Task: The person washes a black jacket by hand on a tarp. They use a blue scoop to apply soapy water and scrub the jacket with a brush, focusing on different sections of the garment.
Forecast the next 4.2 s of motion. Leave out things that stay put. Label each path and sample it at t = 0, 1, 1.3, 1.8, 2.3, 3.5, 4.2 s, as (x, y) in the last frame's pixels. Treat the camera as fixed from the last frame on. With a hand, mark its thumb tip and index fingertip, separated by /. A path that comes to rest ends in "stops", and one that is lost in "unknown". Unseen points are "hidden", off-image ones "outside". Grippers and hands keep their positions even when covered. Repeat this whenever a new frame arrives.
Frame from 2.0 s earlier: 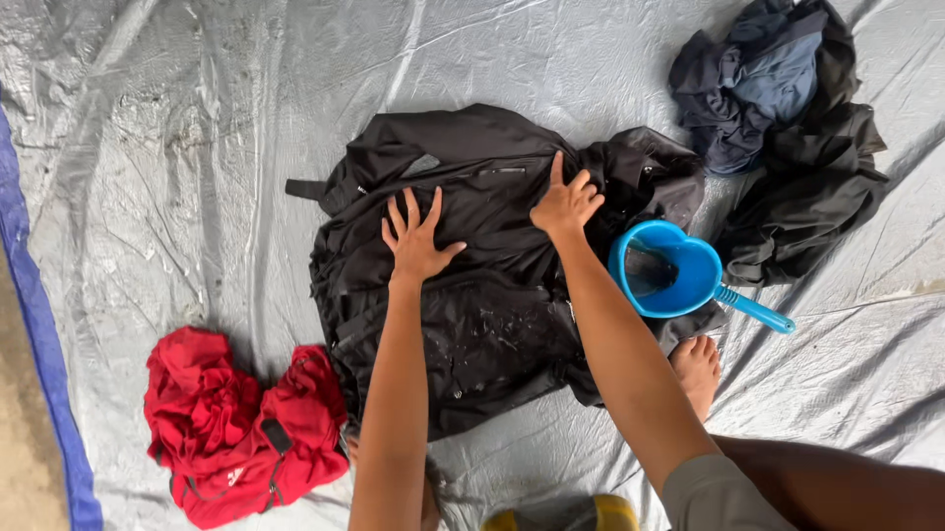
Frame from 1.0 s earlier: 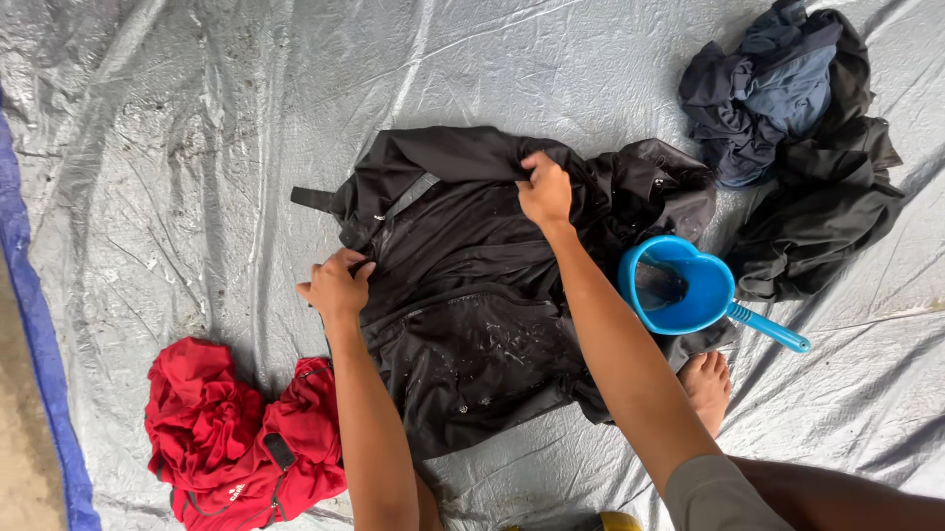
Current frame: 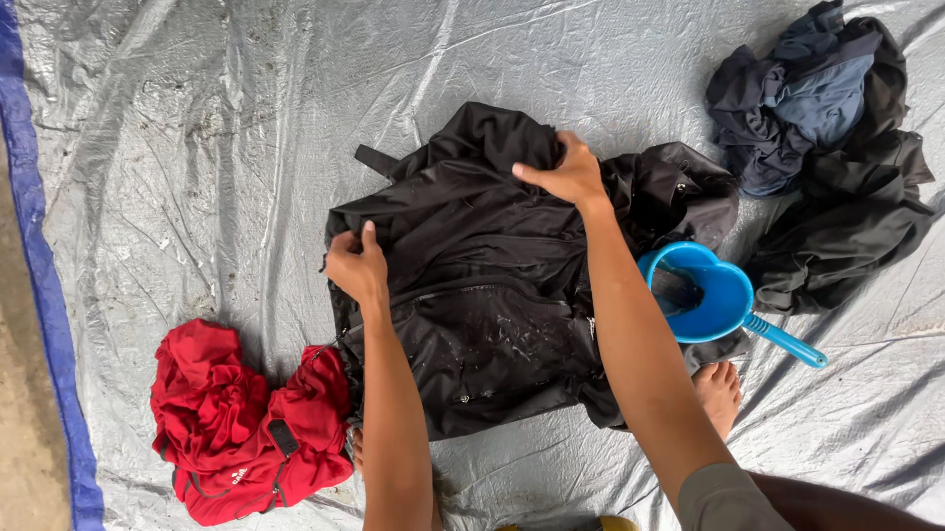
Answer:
left hand: (368, 221)/(355, 234) (362, 239)/(320, 240) (361, 273)/(351, 276) (357, 279)/(346, 275) (353, 324)/(345, 321) (455, 398)/(416, 359) (374, 353)/(383, 344)
right hand: (508, 178)/(551, 145) (540, 254)/(541, 231) (559, 265)/(558, 262) (562, 277)/(553, 273) (566, 289)/(565, 293) (566, 350)/(602, 316) (633, 317)/(626, 285)

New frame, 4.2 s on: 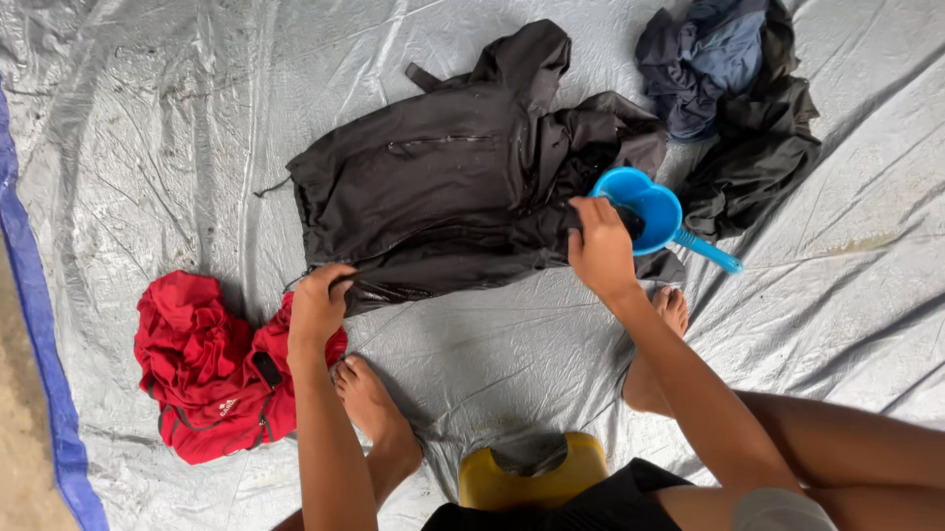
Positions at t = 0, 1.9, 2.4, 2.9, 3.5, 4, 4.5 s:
black jacket: (450, 199) (450, 161) (460, 142) (466, 174) (470, 183) (475, 175) (479, 174)
blue heart-shaped scoop: (639, 211) (639, 211) (639, 211) (639, 211) (639, 211) (625, 268) (652, 252)
left hand: (350, 286)/(359, 277) (319, 186)/(325, 186) (363, 175)/(345, 161) (368, 276)/(354, 246) (623, 330)/(614, 270) (616, 242)/(603, 260) (555, 233)/(552, 226)
right hand: (579, 240)/(572, 210) (590, 90)/(597, 70) (521, 121)/(543, 85) (541, 223)/(540, 201) (591, 164)/(594, 135) (623, 156)/(626, 141) (531, 160)/(583, 130)

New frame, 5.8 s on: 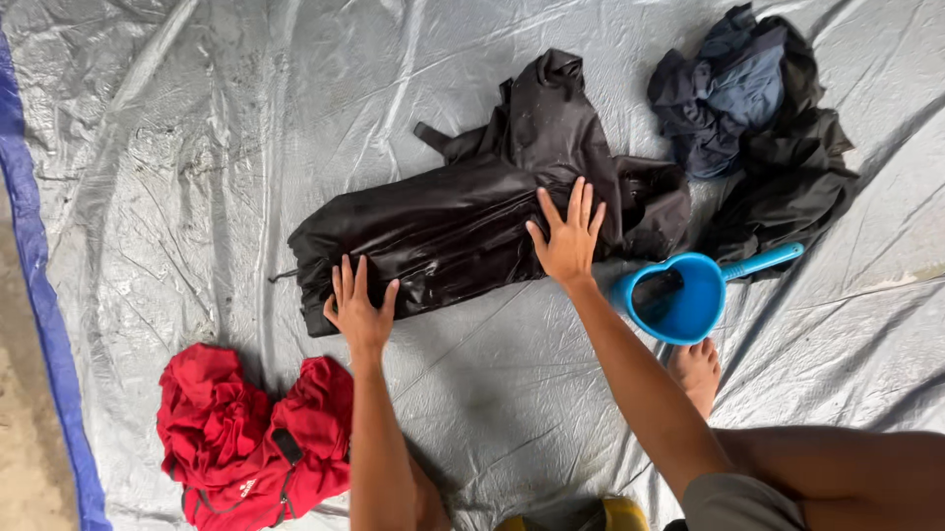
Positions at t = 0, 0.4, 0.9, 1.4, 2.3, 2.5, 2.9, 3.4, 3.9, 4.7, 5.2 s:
black jacket: (477, 224) (478, 221) (478, 221) (477, 228) (514, 272) (515, 266) (516, 262) stops
dark scrub brush: (657, 291) (657, 291) (657, 291) (657, 291) (657, 291) (657, 291) (657, 291) (672, 305) (683, 315) (475, 313) (429, 307)
left hand: (398, 288)/(362, 260) (418, 295)/(359, 274) (417, 293)/(350, 239) (406, 321)/(411, 267) (423, 341)/(417, 331) (439, 349)/(389, 284) (443, 347)/(384, 267) (455, 362)/(418, 285) (442, 361)/(415, 285) (443, 364)/(411, 279) (447, 367)/(409, 279)
right hand: (524, 223)/(541, 189) (491, 260)/(515, 214) (512, 214)/(525, 171) (568, 248)/(555, 226) (606, 287)/(601, 263) (553, 274)/(547, 235) (535, 255)/(538, 228) (686, 282)/(685, 284) (676, 298)/(703, 280) (470, 315)/(469, 279) (422, 312)/(447, 309)

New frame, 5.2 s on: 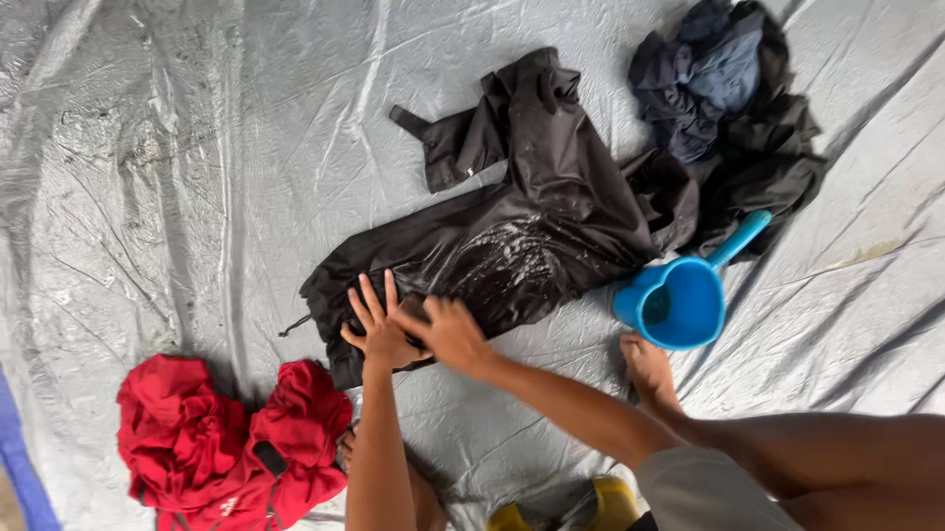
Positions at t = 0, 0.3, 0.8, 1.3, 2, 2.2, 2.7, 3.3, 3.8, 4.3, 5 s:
dark scrub brush: (416, 313) (473, 216) (426, 309) (482, 309) (645, 176) (510, 263) (614, 253) (638, 229) (502, 213) (382, 242) (543, 259)
right hand: (407, 314)/(431, 309) (457, 240)/(459, 232) (426, 303)/(415, 303) (485, 300)/(480, 287) (624, 171)/(644, 148) (543, 232)/(546, 218) (595, 252)/(603, 229) (612, 234)/(626, 217) (470, 230)/(474, 206) (412, 237)/(421, 218) (534, 263)/(532, 249)

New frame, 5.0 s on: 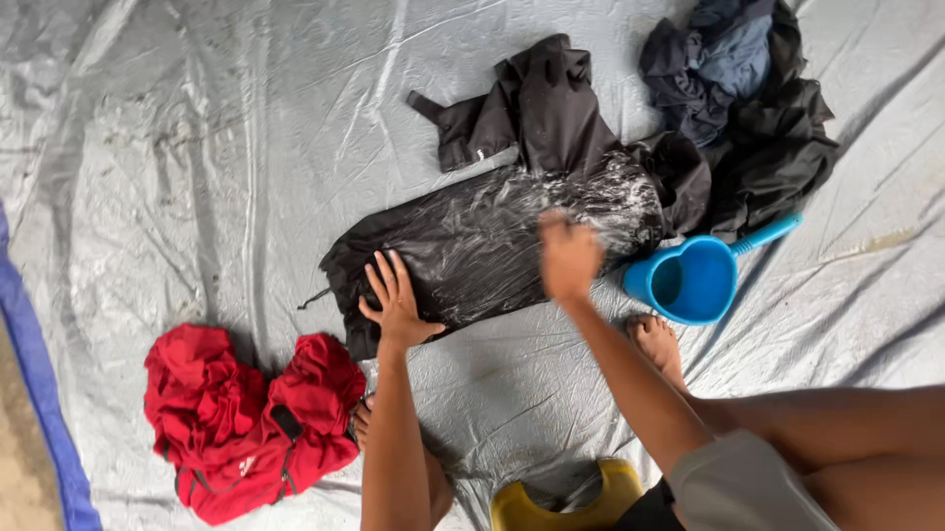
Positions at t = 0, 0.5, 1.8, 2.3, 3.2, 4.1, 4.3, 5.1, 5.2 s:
dark scrub brush: (561, 227) (398, 297) (376, 323) (358, 319) (403, 212) (407, 324) (602, 245) (442, 277) (472, 236)
left hand: (449, 342)/(400, 258) (491, 321)/(462, 297) (407, 376)/(396, 372) (441, 316)/(409, 325) (403, 298)/(366, 269) (371, 329)/(377, 277) (390, 320)/(382, 274) (445, 286)/(388, 266) (463, 294)/(389, 266)
right hand: (552, 233)/(550, 220) (392, 307)/(369, 282) (394, 322)/(352, 325) (348, 357)/(336, 358) (388, 236)/(371, 208) (408, 336)/(396, 321) (569, 248)/(580, 224) (429, 286)/(439, 288) (465, 245)/(468, 231)

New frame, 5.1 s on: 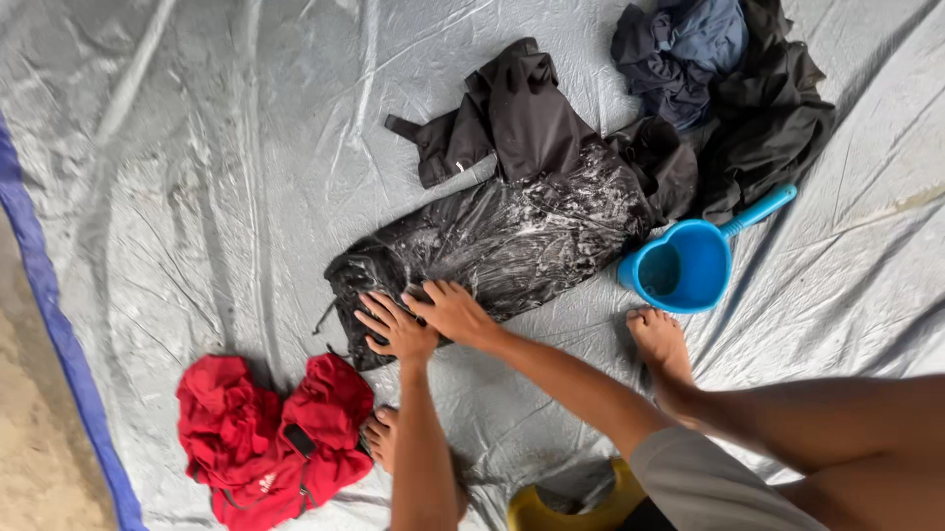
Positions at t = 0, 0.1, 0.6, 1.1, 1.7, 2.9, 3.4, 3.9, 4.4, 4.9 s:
dark scrub brush: (424, 296) (448, 254) (428, 235) (527, 240) (601, 199) (463, 300) (481, 286) (551, 247) (506, 189) (489, 200)
left hand: (431, 303)/(375, 290) (451, 309)/(376, 289) (459, 312)/(384, 292) (463, 309)/(397, 304) (461, 307)/(395, 304) (455, 307)/(388, 297) (457, 308)/(389, 298) (461, 306)/(390, 297) (461, 311)/(397, 305) (383, 269)/(365, 263)
right hand: (411, 306)/(423, 306) (441, 264)/(444, 250) (418, 243)/(410, 228) (504, 249)/(521, 256) (572, 207)/(585, 187) (464, 298)/(452, 288) (481, 287)/(472, 275) (571, 249)/(584, 233) (482, 217)/(482, 198) (472, 208)/(468, 193)

